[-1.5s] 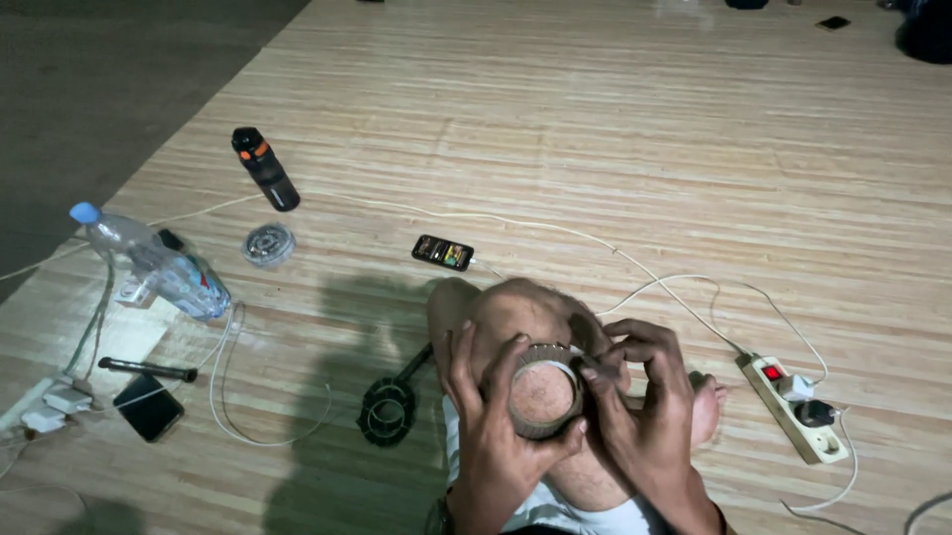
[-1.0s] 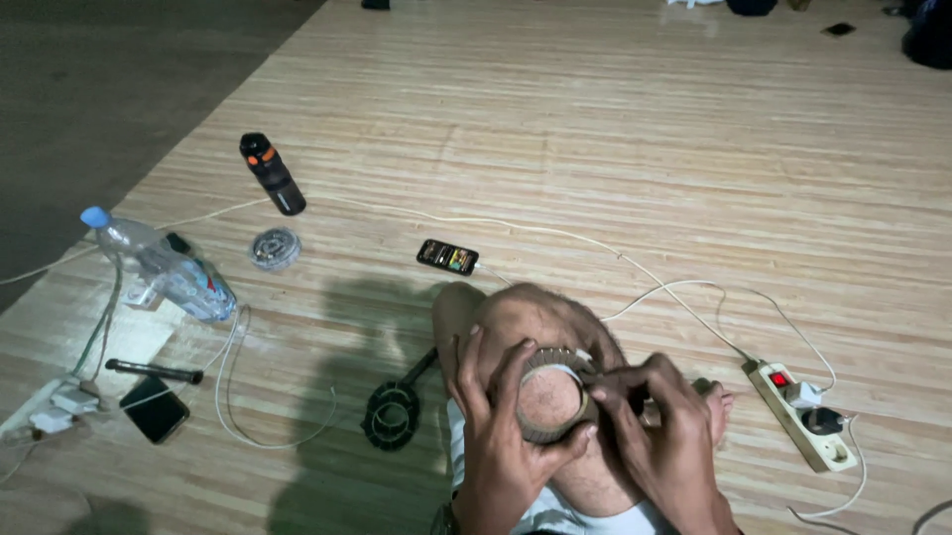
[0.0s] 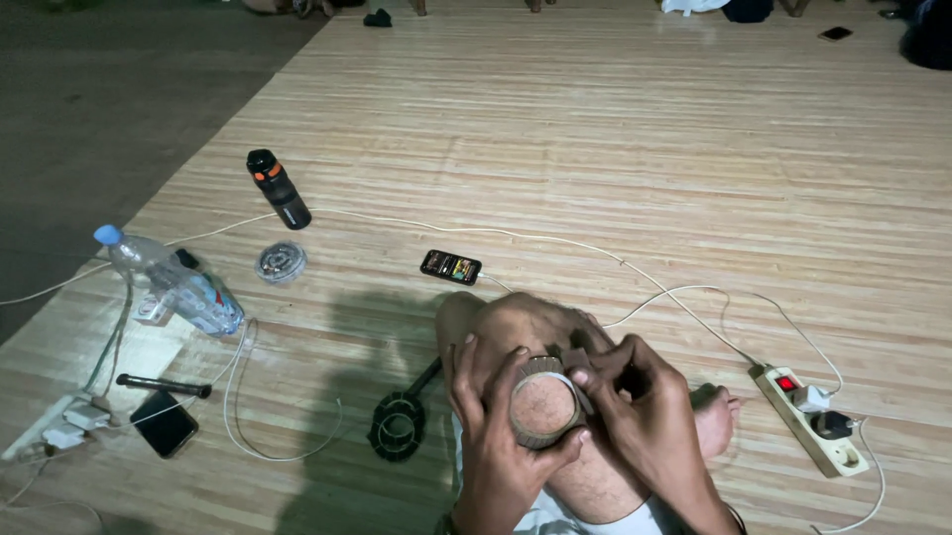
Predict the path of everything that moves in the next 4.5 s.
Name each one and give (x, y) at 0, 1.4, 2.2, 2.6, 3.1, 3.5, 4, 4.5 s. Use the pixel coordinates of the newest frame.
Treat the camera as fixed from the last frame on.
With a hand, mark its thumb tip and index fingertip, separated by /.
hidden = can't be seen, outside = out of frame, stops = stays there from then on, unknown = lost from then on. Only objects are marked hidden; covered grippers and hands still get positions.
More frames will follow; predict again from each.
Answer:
ring-shaped clutch friction plate: (543, 403) (545, 406) (547, 405) (547, 407) (547, 407) (549, 407) (560, 407) (571, 418)
folded piece of brown sandpaper: (576, 363) (561, 341) (568, 361) (557, 343) (569, 355) (541, 341) (624, 394) (620, 404)
left hand: (591, 434)/(528, 354) (592, 438)/(530, 360) (587, 442)/(535, 357) (588, 445)/(538, 359) (589, 441)/(538, 357) (594, 441)/(536, 355) (600, 443)/(548, 355) (599, 463)/(583, 368)
right hand: (578, 377)/(601, 386) (562, 357)/(578, 353) (571, 378)/(591, 382) (561, 359)/(579, 356) (578, 381)/(587, 360) (545, 334)/(550, 324) (629, 409)/(632, 401) (620, 418)/(638, 439)

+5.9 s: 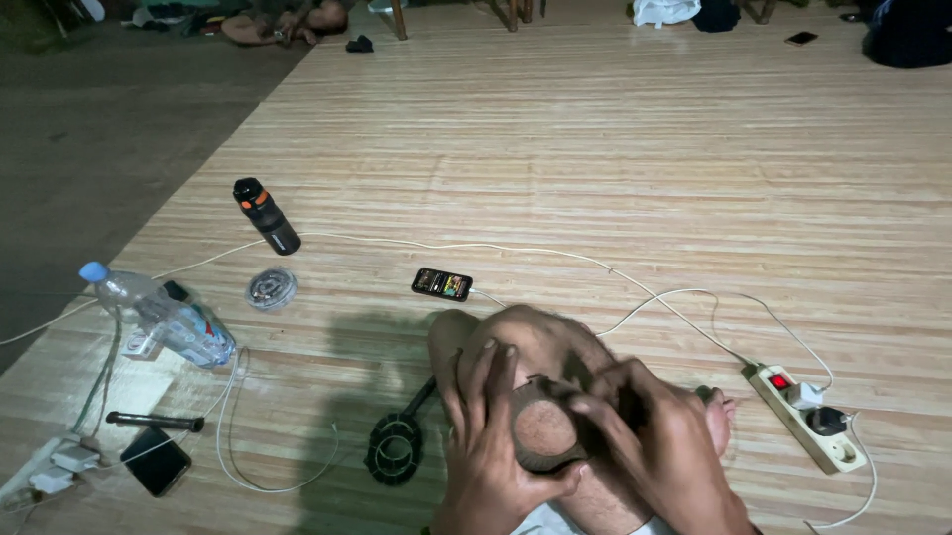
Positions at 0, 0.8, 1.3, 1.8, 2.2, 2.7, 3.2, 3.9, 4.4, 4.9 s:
ring-shaped clutch friction plate: (546, 425) (542, 421) (545, 426) (567, 412) (551, 411) (545, 407) (529, 409) (519, 412) (514, 412) (526, 417)
folded piece of brown sandpaper: (562, 392) (545, 365) (551, 338) (614, 352) (594, 337) (583, 348) (546, 341) (548, 384) (522, 352) (558, 400)
left hand: (592, 465)/(510, 358) (583, 462)/(516, 355) (592, 474)/(514, 358) (576, 399)/(534, 339) (599, 441)/(537, 350) (599, 444)/(535, 350) (587, 436)/(516, 356) (567, 441)/(513, 366) (562, 434)/(509, 360) (572, 449)/(516, 367)
right hand: (578, 406)/(600, 400) (563, 374)/(587, 369) (555, 360)/(572, 359) (631, 346)/(622, 356) (611, 330)/(602, 337) (591, 352)/(599, 358) (548, 351)/(557, 346) (556, 397)/(566, 390) (526, 360)/(544, 354) (561, 402)/(584, 411)

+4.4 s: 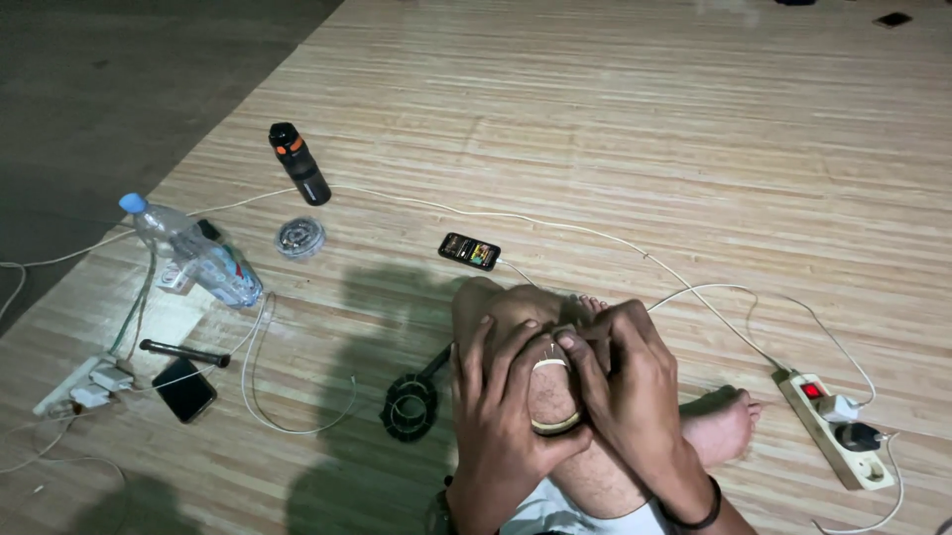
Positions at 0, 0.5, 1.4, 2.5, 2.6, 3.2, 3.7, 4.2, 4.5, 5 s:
ring-shaped clutch friction plate: (547, 391) (559, 398) (559, 395) (571, 404) (570, 415) (549, 396) (545, 397) (565, 380) (571, 394) (569, 400)
folded piece of brown sandpaper: (562, 331) (594, 385) (602, 376) (634, 374) (627, 377) (638, 372) (626, 368) (624, 381) (614, 365) (600, 364)
left hand: (594, 420)/(549, 338) (602, 436)/(555, 346) (607, 429)/(545, 346) (573, 404)/(544, 374) (576, 400)/(567, 384) (533, 366)/(523, 362) (548, 361)/(504, 361) (556, 340)/(540, 322) (568, 357)/(565, 347) (609, 433)/(560, 357)
right hand: (566, 340)/(585, 336) (596, 387)/(620, 399) (605, 385)/(617, 392) (639, 383)/(664, 385) (628, 383)/(653, 385) (644, 378)/(651, 375) (629, 378)/(629, 360) (632, 382)/(632, 374) (622, 373)/(630, 363) (606, 375)/(612, 365)

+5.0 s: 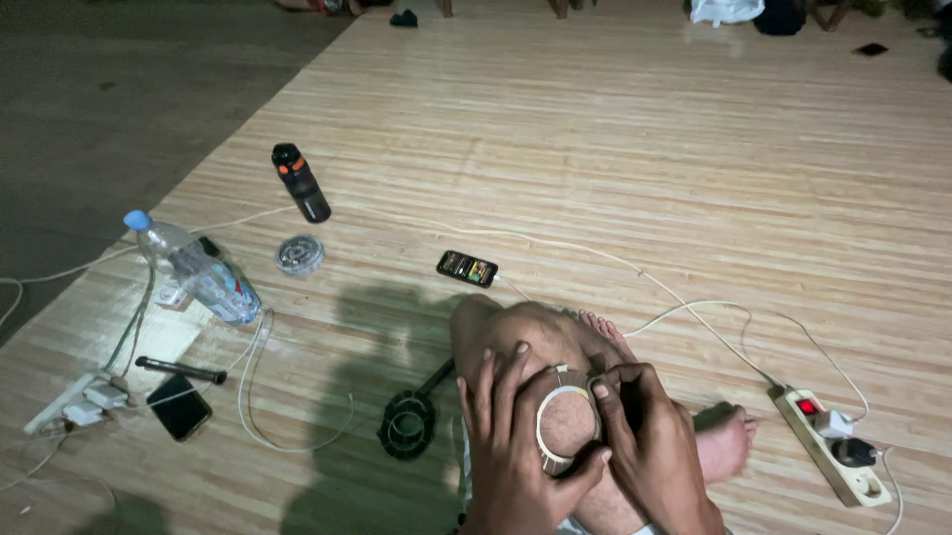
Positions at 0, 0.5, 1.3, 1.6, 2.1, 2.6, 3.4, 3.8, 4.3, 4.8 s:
ring-shaped clutch friction plate: (567, 421) (558, 421) (554, 416) (557, 423) (559, 429) (558, 438) (552, 428) stops
folded piece of brown sandpaper: (597, 383) (592, 383) (596, 395) (594, 367) (604, 394) (582, 385) (549, 372) (592, 401) (586, 398) (577, 391)
left hand: (607, 454)/(557, 378) (590, 464)/(544, 377) (594, 456)/(538, 376) (598, 461)/(538, 384) (600, 470)/(540, 387) (596, 473)/(534, 393) (591, 469)/(531, 387) (589, 472)/(530, 388) (589, 474)/(536, 387) (590, 466)/(531, 392)
right hand: (602, 395)/(609, 385) (596, 388)/(601, 394) (597, 411)/(614, 402) (582, 377)/(607, 373) (606, 406)/(612, 391) (579, 381)/(596, 375) (551, 382)/(570, 373) (589, 412)/(607, 398) (587, 408)/(597, 395) (573, 402)/(594, 398)

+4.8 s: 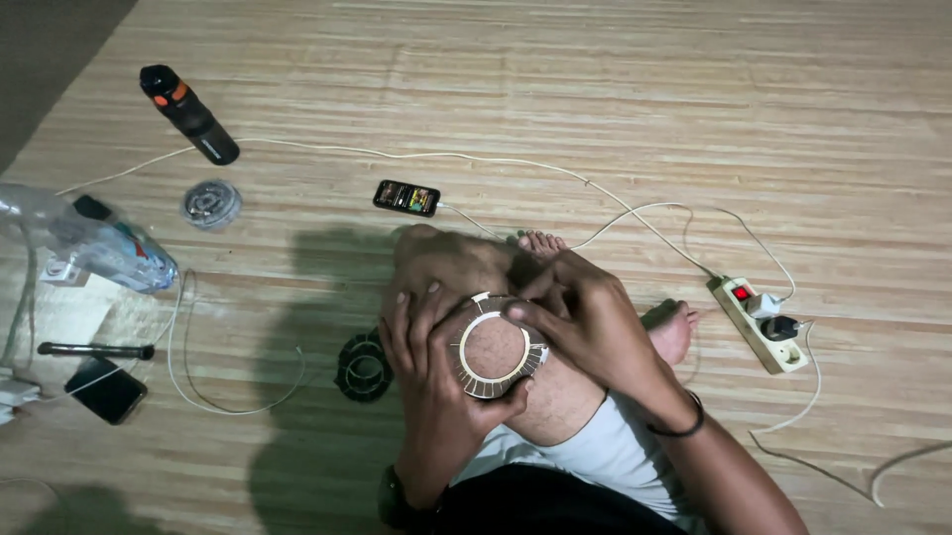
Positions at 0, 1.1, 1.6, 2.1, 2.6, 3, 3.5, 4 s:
folded piece of brown sandpaper: (513, 306) (527, 313) (529, 318) (484, 285) (536, 324) (487, 283) (537, 323) (501, 293)
right hand: (510, 317)/(531, 311) (522, 321)/(553, 324) (523, 327)/(556, 333) (488, 294)/(512, 289) (529, 331)/(563, 337) (483, 294)/(517, 287) (530, 335)/(566, 336) (497, 303)/(532, 300)

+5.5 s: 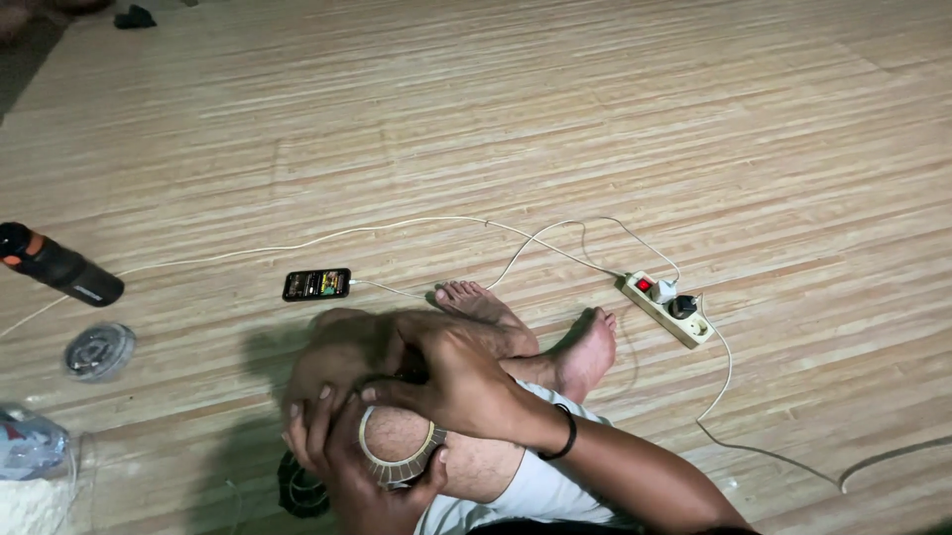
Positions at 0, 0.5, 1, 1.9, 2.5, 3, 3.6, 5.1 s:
ring-shaped clutch friction plate: (397, 431) (403, 428) (400, 429) (372, 422) (388, 422) (385, 424) (386, 422) (394, 415)
folded piece of brown sandpaper: (372, 383) (429, 395) (379, 380) (388, 373) (394, 368) (454, 422) (470, 426) (472, 414)
left hand: (446, 450)/(362, 400) (451, 449)/(372, 396) (447, 451)/(366, 398) (431, 451)/(321, 388) (452, 449)/(333, 396) (441, 445)/(341, 394) (447, 437)/(346, 393) (383, 391)/(347, 401)
right hand: (377, 400)/(401, 373) (423, 405)/(434, 355) (383, 395)/(393, 354) (380, 389)/(412, 386) (394, 378)/(400, 373) (446, 413)/(453, 403) (465, 438)/(477, 420) (466, 427)/(459, 410)

